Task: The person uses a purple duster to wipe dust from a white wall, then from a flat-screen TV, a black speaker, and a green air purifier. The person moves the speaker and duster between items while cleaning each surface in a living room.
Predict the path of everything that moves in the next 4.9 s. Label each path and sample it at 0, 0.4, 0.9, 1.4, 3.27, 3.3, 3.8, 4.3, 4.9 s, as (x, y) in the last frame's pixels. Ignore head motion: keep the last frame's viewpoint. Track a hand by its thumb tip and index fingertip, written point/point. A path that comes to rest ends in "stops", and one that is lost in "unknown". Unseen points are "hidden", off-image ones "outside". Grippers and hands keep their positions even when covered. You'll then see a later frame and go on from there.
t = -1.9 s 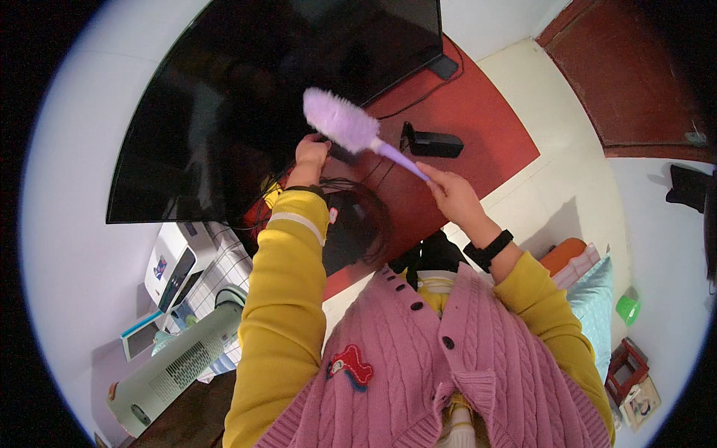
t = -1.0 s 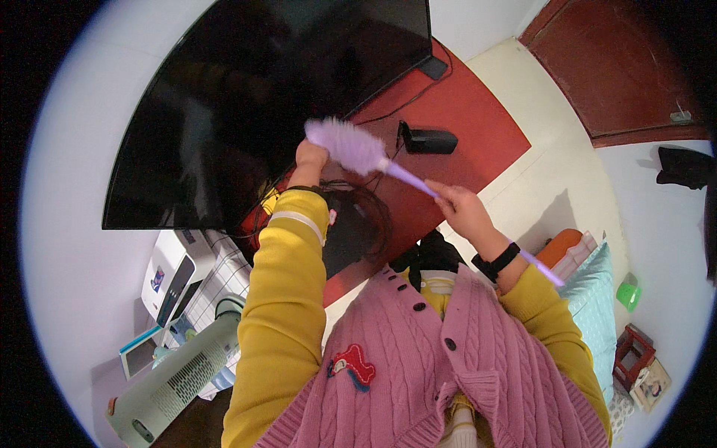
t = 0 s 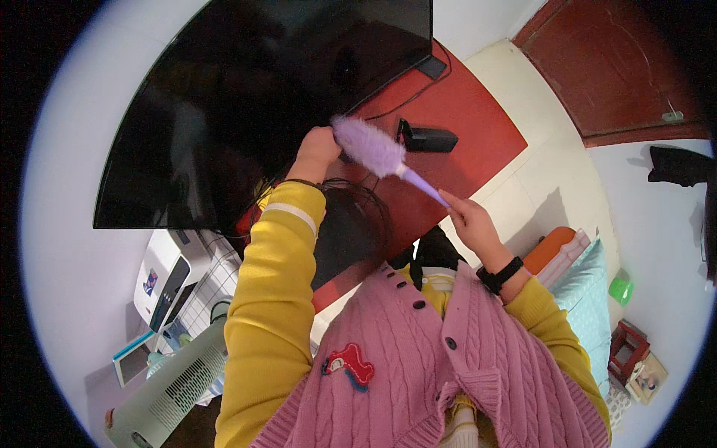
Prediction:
purple duster: (375, 151) (397, 164) (460, 112) (471, 113) (429, 132) (435, 135) (411, 121) (421, 109) (420, 110)
small black speaker: (342, 151) (349, 145) (360, 132) stops
small black speaker: (429, 139) (429, 139) (429, 139) (406, 143) (384, 136) (385, 136) (373, 150) (380, 145) (376, 127)
left hand: (339, 146)/(331, 136) (335, 146)/(324, 143) (400, 117)/(398, 117) (440, 145)/(439, 138) (391, 147)/(369, 125) (390, 148)/(369, 125) (376, 164)/(353, 140) (377, 161)/(352, 137) (389, 133)/(353, 121)
right hand: (450, 211)/(442, 192) (460, 201)/(449, 186) (515, 183)/(512, 164) (533, 186)/(528, 166) (487, 159)/(478, 148) (485, 161)/(476, 151) (477, 157)/(466, 145) (482, 157)/(472, 145) (485, 165)/(478, 152)

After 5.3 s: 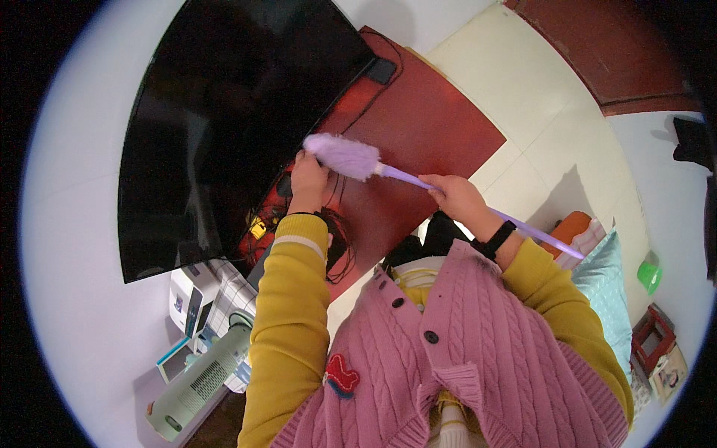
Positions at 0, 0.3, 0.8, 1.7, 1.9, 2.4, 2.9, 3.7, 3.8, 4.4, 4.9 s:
purple duster: (351, 158) (353, 122) (352, 155) (381, 196) (436, 96) (429, 101) (456, 126) (458, 161) (460, 149) (392, 174) (337, 202)
small black speaker: (328, 158) (332, 159) (324, 160) (329, 158) (330, 159) (317, 156) stops
large black box speaker: (258, 271) (258, 271) (258, 271) (258, 271) (258, 271) (258, 271) (258, 271) (258, 271) (258, 271) (258, 271) (250, 315)
left hand: (331, 160)/(312, 148) (329, 155)/(307, 160) (324, 155)/(306, 151) (318, 162)/(304, 144) (322, 162)/(309, 148) (308, 161)/(296, 148) (372, 176)/(369, 149) (430, 201)/(426, 175) (414, 203)/(409, 180) (263, 275)/(252, 277) (265, 276)/(280, 266)
right hand: (434, 186)/(425, 173) (435, 186)/(427, 166) (430, 202)/(418, 183) (448, 205)/(435, 196) (465, 167)/(460, 146) (467, 163)/(465, 145) (493, 195)/(490, 176) (506, 223)/(503, 205) (494, 221)/(489, 203) (450, 222)/(440, 207) (415, 249)/(423, 240)

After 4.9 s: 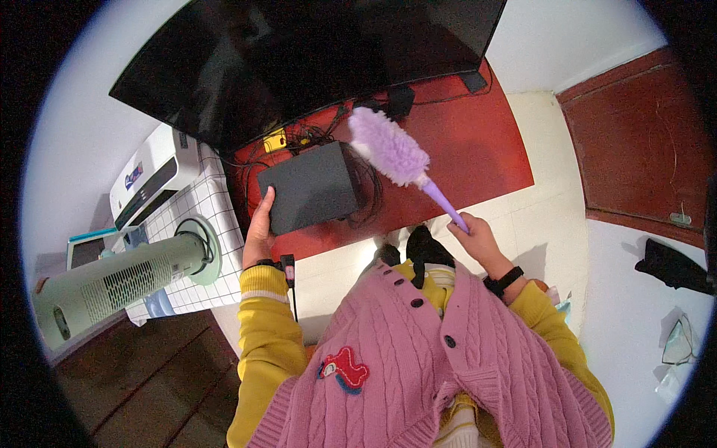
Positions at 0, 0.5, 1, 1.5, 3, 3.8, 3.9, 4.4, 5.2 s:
purple duster: (394, 152) (279, 125) (348, 106) (412, 74) (491, 136) (421, 197) (428, 196) (419, 177) (414, 185)
large black box speaker: (309, 187) (310, 188) (361, 201) (437, 168) (453, 147) stops
left hand: (270, 187)/(281, 189) (274, 179)/(281, 186) (338, 212)/(330, 210) (419, 185)/(405, 180) (389, 138)/(395, 144) (382, 174)/(382, 177) (383, 179)/(384, 182) (397, 174)/(393, 172) (394, 195)/(393, 198)
right hand: (448, 228)/(454, 225) (352, 183)/(358, 175) (404, 188)/(416, 188) (477, 148)/(485, 153) (533, 224)/(532, 201) (450, 294)/(453, 275) (448, 281)/(454, 261) (437, 273)/(443, 253) (444, 269)/(445, 258)

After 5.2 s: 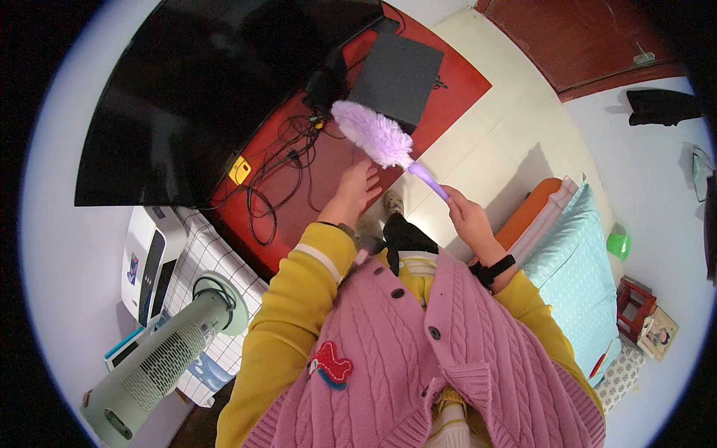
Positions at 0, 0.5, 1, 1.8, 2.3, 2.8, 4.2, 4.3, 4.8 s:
purple duster: (379, 138) (381, 167) (357, 189) (309, 166) (320, 209) (292, 150) (302, 279) (271, 205) (308, 224)
coiled black power cable: (266, 206) (266, 206) (266, 206) (266, 206) (269, 205) (226, 170) (229, 169) (230, 169) (242, 177)
left hand: (367, 159)/(370, 163) (356, 176)/(355, 180) (320, 206)/(304, 203) (297, 226)/(268, 206) (291, 222)/(283, 220) (238, 176)/(233, 179) (235, 178)/(228, 176) (235, 177)/(229, 177) (253, 189)/(244, 187)
right hand: (449, 200)/(445, 189) (437, 213)/(423, 198) (429, 206)/(416, 197) (382, 242)/(377, 219) (400, 244)/(386, 231) (355, 186)/(342, 173) (356, 250)/(335, 248) (354, 227)/(332, 215) (380, 250)/(362, 243)

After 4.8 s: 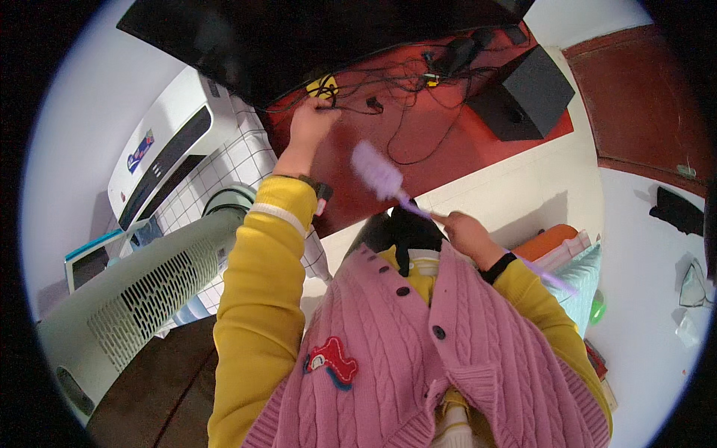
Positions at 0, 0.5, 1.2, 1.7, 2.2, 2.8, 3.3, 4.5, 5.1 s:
purple duster: (380, 175) (458, 166) (422, 183) (409, 158) (376, 227) (302, 203) (307, 172) (276, 136) (276, 172)
coiled black power cable: (333, 94) (349, 122) (338, 130) stops
left hand: (339, 113)/(325, 107) (335, 145)/(324, 132) (393, 189)/(379, 170) (381, 204)/(366, 191) (356, 212)/(340, 198) (284, 267)/(278, 258) (301, 243)/(293, 225) (298, 190)/(270, 177) (287, 189)/(267, 177)
right hand: (448, 229)/(431, 216) (473, 250)/(469, 229) (470, 244)/(460, 227) (462, 207)/(446, 193) (444, 242)/(432, 231) (396, 258)/(382, 238) (373, 229)/(373, 208) (356, 164)/(346, 152) (372, 187)/(358, 169)

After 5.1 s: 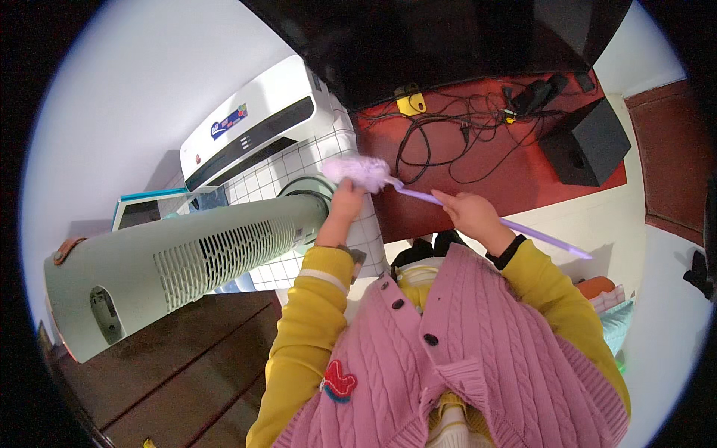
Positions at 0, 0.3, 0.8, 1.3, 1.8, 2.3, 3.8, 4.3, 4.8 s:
purple duster: (362, 172) (359, 167) (359, 155) (323, 25) outside outside (313, 30) (316, 21) (367, 55)
left hand: (365, 190)/(347, 176) (346, 187)/(329, 168) (362, 187)/(355, 173) (315, 52)/(290, 46) (259, 18)/(246, 28) (253, 5)/(236, 14) (288, 39)/(252, 25) (306, 42)/(276, 42) (322, 64)/(318, 72)
right hand: (447, 204)/(437, 185) (441, 205)/(428, 187) (442, 188)/(430, 171) (440, 59)/(421, 39) (425, 25)/(404, 10) outside (421, 65)/(402, 47) (435, 50)/(418, 35) (467, 84)/(455, 76)

